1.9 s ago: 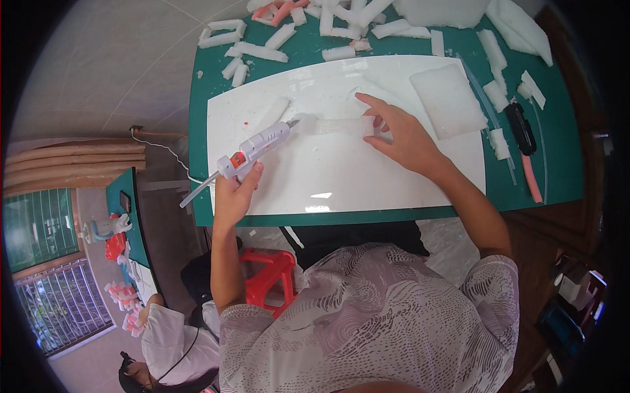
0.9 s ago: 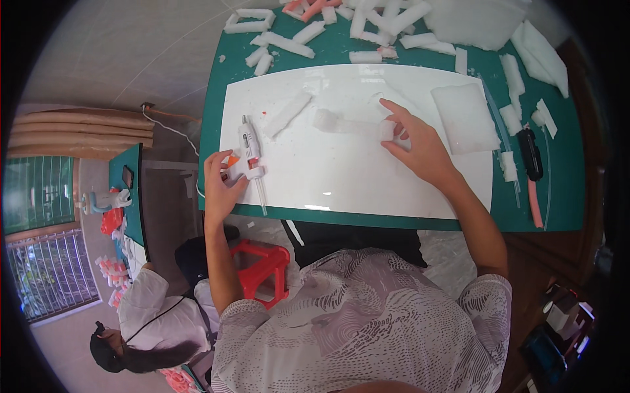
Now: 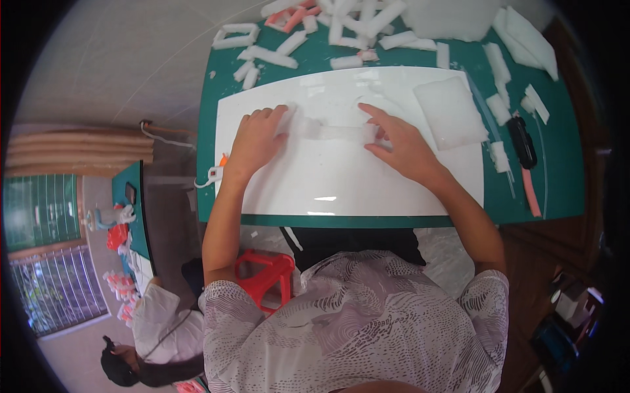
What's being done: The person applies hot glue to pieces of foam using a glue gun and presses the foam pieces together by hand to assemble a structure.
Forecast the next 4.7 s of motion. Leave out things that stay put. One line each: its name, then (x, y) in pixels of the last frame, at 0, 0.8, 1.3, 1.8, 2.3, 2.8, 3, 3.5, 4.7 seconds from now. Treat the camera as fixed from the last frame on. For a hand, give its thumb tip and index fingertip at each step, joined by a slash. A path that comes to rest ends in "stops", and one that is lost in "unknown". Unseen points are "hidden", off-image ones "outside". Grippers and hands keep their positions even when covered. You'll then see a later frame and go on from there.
white foam frame assembly: (340, 132) (350, 135) (350, 137) (352, 135) (352, 136) (341, 126) (341, 127) (341, 127) (348, 128)
long white foam strip: (287, 116) (346, 127) (346, 129) (348, 128) (348, 129) (338, 119) (339, 121) (338, 118) (343, 121)
left hand: (280, 132)/(283, 110) (324, 140)/(354, 131) (320, 145)/(354, 135) (322, 141)/(355, 133) (323, 142)/(356, 134) (322, 140)/(349, 127) (277, 127)/(277, 110) (317, 140)/(304, 114) (324, 141)/(313, 111)
right hand: (371, 148)/(364, 104) (364, 149)/(363, 127) (364, 149)/(363, 127) (364, 149)/(364, 127) (368, 149)/(364, 126) (367, 132)/(363, 118) (373, 132)/(367, 119) (379, 127)/(371, 115) (381, 130)/(372, 116)

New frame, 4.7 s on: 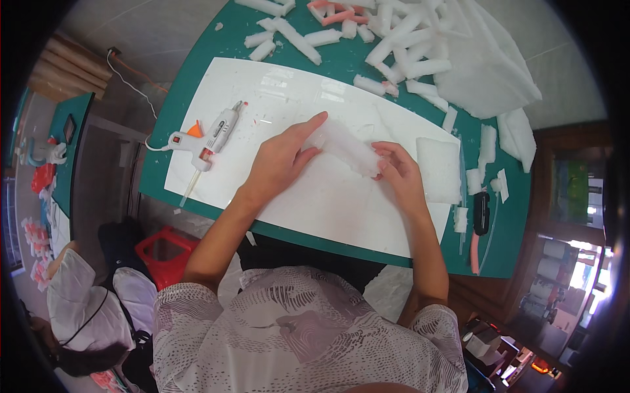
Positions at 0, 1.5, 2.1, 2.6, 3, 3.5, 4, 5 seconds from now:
left hand: (317, 152)/(323, 118) (315, 155)/(314, 124) (322, 156)/(324, 121) (321, 158)/(325, 121) (322, 158)/(324, 123) (318, 158)/(321, 122) (319, 176)/(317, 121) (319, 183)/(321, 125)
right hand: (376, 163)/(371, 146) (374, 158)/(367, 146) (384, 160)/(377, 149) (386, 161)/(378, 148) (382, 163)/(376, 149) (378, 163)/(374, 149) (391, 147)/(377, 143) (362, 187)/(376, 131)

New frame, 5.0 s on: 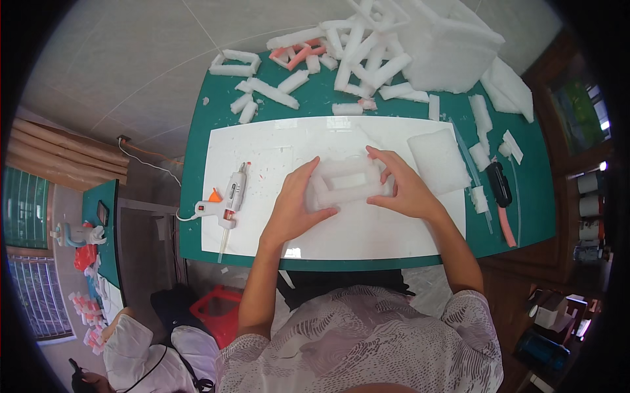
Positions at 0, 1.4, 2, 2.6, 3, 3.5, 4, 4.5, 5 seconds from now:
white foam frame assembly: (346, 183) (282, 210) (259, 83) stops
long white foam strip: (345, 168) (293, 200) hidden hidden hidden hidden hidden hidden hidden
thin translucent scrap of dried glue: hidden (370, 167) (372, 164) (356, 195) (363, 192) (355, 203) (351, 187) (374, 152) (377, 109)
left hand: (333, 212)/(317, 161) (270, 245)/(257, 193) (270, 169)/(243, 125) (361, 210)/(358, 207) (357, 206)/(357, 209) (348, 205)/(347, 205) (334, 191)/(334, 190) (315, 214)/(315, 209) (323, 217)/(323, 212)
right hand: (372, 203)/(366, 149) (378, 178)/(369, 166) (384, 173)/(375, 160) (369, 198)/(355, 185) (373, 184)/(366, 181) (365, 205)/(356, 200) (369, 191)/(364, 187) (384, 158)/(380, 159) (381, 103)/(379, 106)

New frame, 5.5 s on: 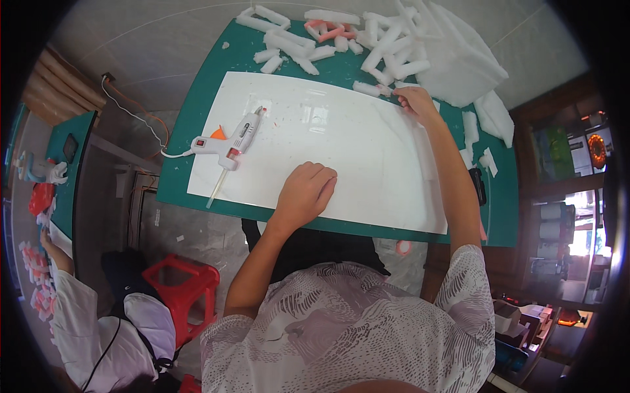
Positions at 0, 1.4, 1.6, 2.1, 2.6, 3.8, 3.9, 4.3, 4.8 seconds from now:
white foam strip: (408, 88) (408, 88) (408, 88) (408, 88) (408, 88) (406, 90) (410, 92) (453, 101) (448, 109)
left hand: (332, 182)/(333, 178) (329, 181)/(330, 177) (327, 181)/(328, 177) (319, 178)/(320, 176) (322, 176)/(323, 174) (330, 181)/(330, 177) stops
right hand: (394, 91)/(393, 94) (427, 111)/(427, 107) (426, 121)/(425, 118) (415, 121)/(417, 128) (430, 120)/(428, 121) (415, 99)/(411, 87) (416, 99)/(416, 91) (449, 110)/(456, 108) (440, 113)/(446, 112)

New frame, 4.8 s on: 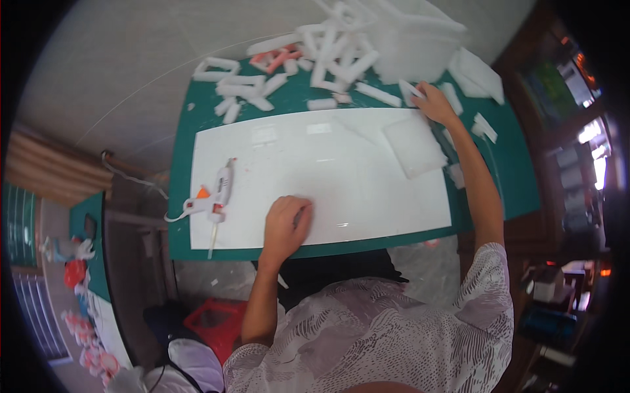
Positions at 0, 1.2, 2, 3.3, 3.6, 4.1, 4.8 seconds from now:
white foam strip: (414, 90) (427, 230) (410, 221) (424, 209) (424, 209) (398, 181) (373, 158)
flat white foam strip: (407, 95) (412, 206) (390, 209) (402, 198) (401, 200) (383, 176) (359, 173)
short white foam block: (290, 67) hidden hidden (298, 99) (305, 135) (322, 181) (322, 181)
short white foam block with pink edge: hidden hidden hidden (308, 123) (317, 157) (349, 195) (340, 209)
left hand: (306, 208)/(306, 204) (287, 78)/(292, 66) (279, 80)/(284, 67) (280, 114)/(282, 96) (296, 147)/(295, 109) (295, 193)/(290, 172) (300, 213)/(299, 199)
right hand: (412, 96)/(418, 92) (418, 238)/(419, 223) (403, 227)/(403, 211) (415, 209)/(414, 202) (416, 207)/(412, 203) (400, 193)/(399, 175) (346, 221)/(342, 199)

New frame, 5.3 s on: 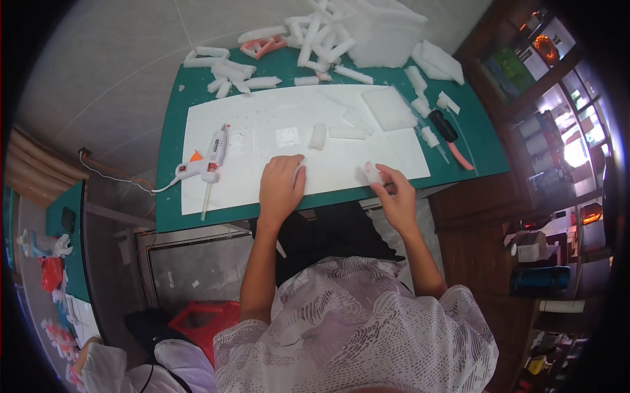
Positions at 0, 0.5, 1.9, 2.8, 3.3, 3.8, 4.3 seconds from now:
short white foam block: (317, 137) (317, 137) (318, 134) (295, 104) (293, 93) (278, 88) (294, 97)
short white foam block with pink edge: (372, 174) (364, 172) (342, 158) stops
short white foam block: (306, 81) (306, 81) (306, 81) (306, 81) (301, 81) (306, 76) (352, 121)
left hand: (301, 169)/(301, 158) (310, 173)/(311, 163) (309, 152)/(300, 132) (302, 119)/(289, 108) (297, 101)/(294, 98) (284, 92)/(287, 89) (301, 107)/(291, 92)
right hand: (372, 186)/(377, 166) (366, 182)/(373, 171) (355, 178)/(355, 161) (364, 158)/(357, 141) (312, 90)/(305, 83) (310, 80)/(310, 75) (357, 126)/(353, 114)

